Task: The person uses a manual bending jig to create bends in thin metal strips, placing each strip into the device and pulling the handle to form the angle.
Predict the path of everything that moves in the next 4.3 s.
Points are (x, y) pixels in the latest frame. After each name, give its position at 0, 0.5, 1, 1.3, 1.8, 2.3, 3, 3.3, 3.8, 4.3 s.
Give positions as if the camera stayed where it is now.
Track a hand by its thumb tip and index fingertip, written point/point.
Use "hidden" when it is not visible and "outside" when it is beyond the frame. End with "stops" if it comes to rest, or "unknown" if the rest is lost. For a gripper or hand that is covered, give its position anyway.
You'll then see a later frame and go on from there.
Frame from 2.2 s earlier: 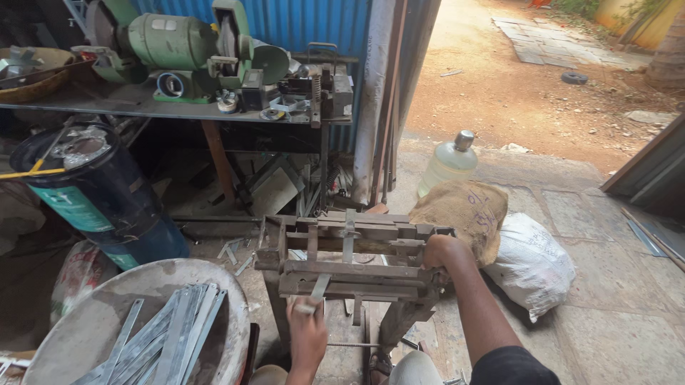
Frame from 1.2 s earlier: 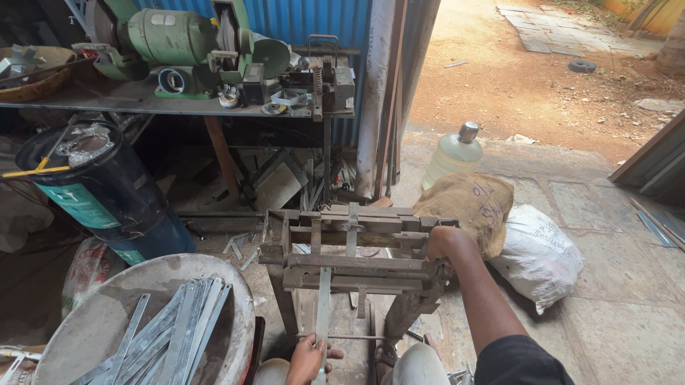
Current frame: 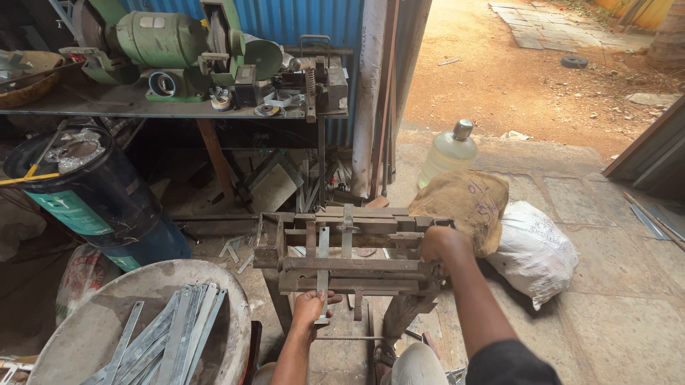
thin metal strip: (322, 274) (323, 287) (322, 253) (322, 270) outside hidden hidden hidden hidden hidden
thin metal strip: hidden hidden hidden hidden hidden hidden (180, 339) (186, 336) (170, 342) (316, 313)
bending jig lever handle: (432, 260) (427, 293) (429, 261) (428, 254) (428, 255) (424, 254) (430, 254) stops
left hand: (322, 290)/(333, 293) (301, 295)/(307, 298) (318, 289)/(318, 269) (321, 300)/(318, 298) outside outside/(434, 353) (193, 375)/(160, 365) (170, 379)/(161, 376) (158, 366)/(141, 348) (311, 352)/(319, 355)
right hand: (426, 258)/(434, 263) (424, 307)/(431, 303) (428, 257)/(433, 258) (422, 248)/(428, 253) (426, 246)/(430, 250) (425, 246)/(428, 253) (428, 248)/(430, 250) stops

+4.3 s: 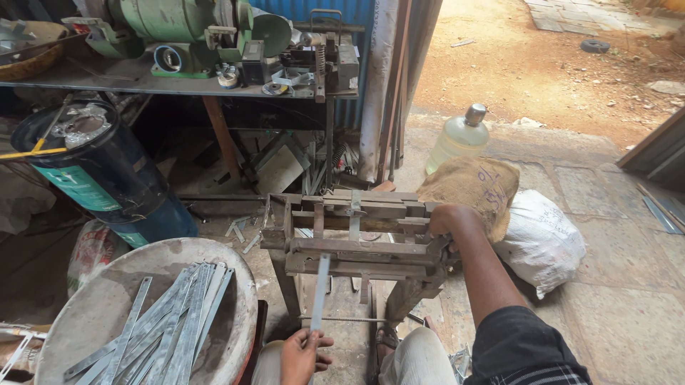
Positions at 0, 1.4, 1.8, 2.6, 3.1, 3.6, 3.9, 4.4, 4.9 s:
thin metal strip: (320, 294) (326, 277) (325, 282) (321, 263) (321, 302) (327, 299) (330, 259) stops
bending jig lever handle: (439, 241) (436, 241) (435, 272) (438, 243) (437, 242) (436, 241) (437, 243) stops
left hand: (315, 332)/(323, 335) (327, 274)/(335, 278) (326, 275)/(334, 279) (330, 274)/(323, 274) (320, 323)/(331, 328) (325, 325)/(334, 330) (328, 278)/(338, 284) (328, 275)/(337, 279) (328, 272)/(337, 276)
right hand: (433, 233)/(440, 238) (431, 233)/(436, 239) (430, 274)/(433, 261) (428, 239)/(438, 238) (429, 237)/(439, 237) (431, 237)/(440, 240) (428, 238)/(439, 239) (429, 237)/(438, 239) (437, 240)/(439, 244)

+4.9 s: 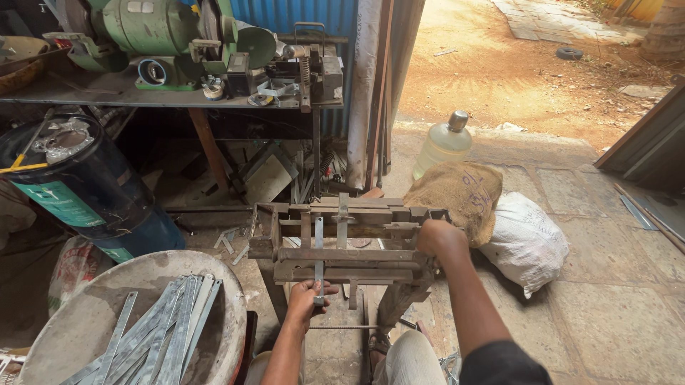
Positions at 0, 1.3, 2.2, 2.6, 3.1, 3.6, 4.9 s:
thin metal strip: (319, 264) (361, 330) hidden hidden hidden hidden hidden
thin metal strip: hidden hidden hidden hidden (135, 339) (310, 301) (318, 278)
left hand: (320, 280)/(329, 283) (347, 370)/(352, 363) (293, 354)/(290, 339) (170, 376)/(141, 371) outside (307, 339)/(315, 342) (319, 280)/(326, 287)
right hand: (426, 245)/(429, 249) (412, 243)/(424, 242) (410, 246)/(416, 235) (409, 245)/(418, 240) (414, 243)/(423, 248) (418, 240)/(426, 246) (417, 242)/(428, 245)

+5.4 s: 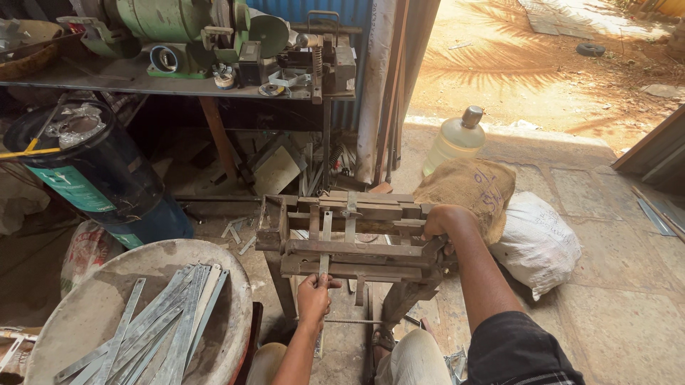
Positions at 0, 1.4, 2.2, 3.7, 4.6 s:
thin metal strip: (323, 272) (317, 296) (319, 277) (325, 254) (324, 265)
bending jig lever handle: (435, 242) (425, 273) (436, 243) (435, 244) (428, 270)
left hand: (325, 273)/(332, 280) (290, 276)/(292, 263) (308, 296)/(303, 283) (323, 273)/(332, 276) (306, 263)/(310, 265)
right hand: (426, 239)/(437, 242) (420, 289)/(431, 274) (429, 241)/(439, 244) (428, 243)/(438, 246) (422, 283)/(429, 262)

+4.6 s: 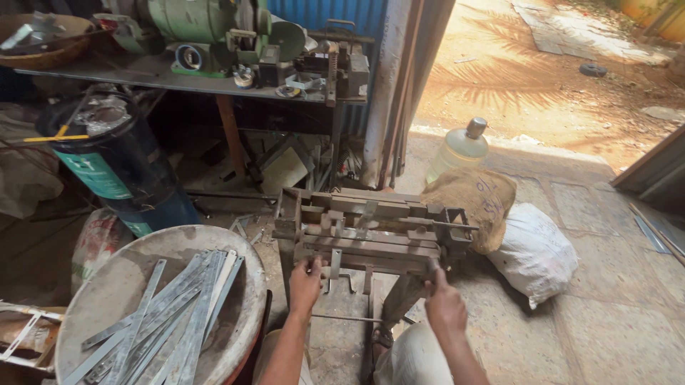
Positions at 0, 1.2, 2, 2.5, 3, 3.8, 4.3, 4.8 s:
thin metal strip: (335, 263) (445, 332) hidden hidden hidden hidden hidden hidden
thin metal strip: hidden hidden hidden (209, 299) (210, 298) (325, 303) (332, 285) (334, 262)
bending jig lever handle: (435, 272) (441, 245) (449, 245) (444, 243) stops
left hand: (318, 260)/(321, 263) (440, 364)/(455, 367) (209, 329)/(179, 320) (208, 337)/(196, 337) (208, 338)/(199, 336) (320, 349)/(324, 349) (331, 317)/(335, 314) (333, 270)/(340, 279)
right hand: (429, 284)/(436, 265) (436, 244)/(445, 247) stops

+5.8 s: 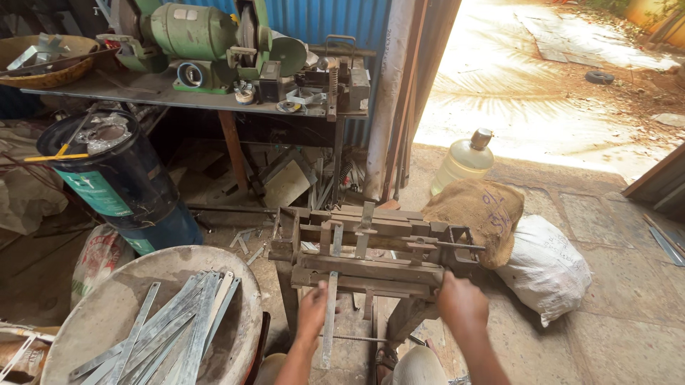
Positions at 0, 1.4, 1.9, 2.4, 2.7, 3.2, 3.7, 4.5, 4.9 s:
thin metal strip: (331, 305) (286, 315) (325, 322) (336, 271) (338, 273) (338, 273) (338, 283) (332, 255) (330, 268)
bending jig lever handle: (447, 286) (445, 265) (446, 264) (444, 263) (447, 265) (447, 267) (444, 297) (441, 264) (444, 259)
left hand: (323, 288)/(331, 294) (311, 330)/(311, 320) (324, 339)/(331, 353) (338, 285)/(345, 295) (338, 285)/(345, 295) (337, 285)/(346, 294) (309, 299)/(317, 304) (336, 281)/(335, 266) (355, 295)/(343, 274)
right hand: (436, 289)/(448, 286) (440, 260)/(449, 265) (441, 258)/(450, 264) (439, 258)/(450, 263) (439, 261)/(450, 264) (442, 263)/(451, 267) (441, 306)/(451, 301) (429, 258)/(443, 259) (436, 254)/(446, 260)

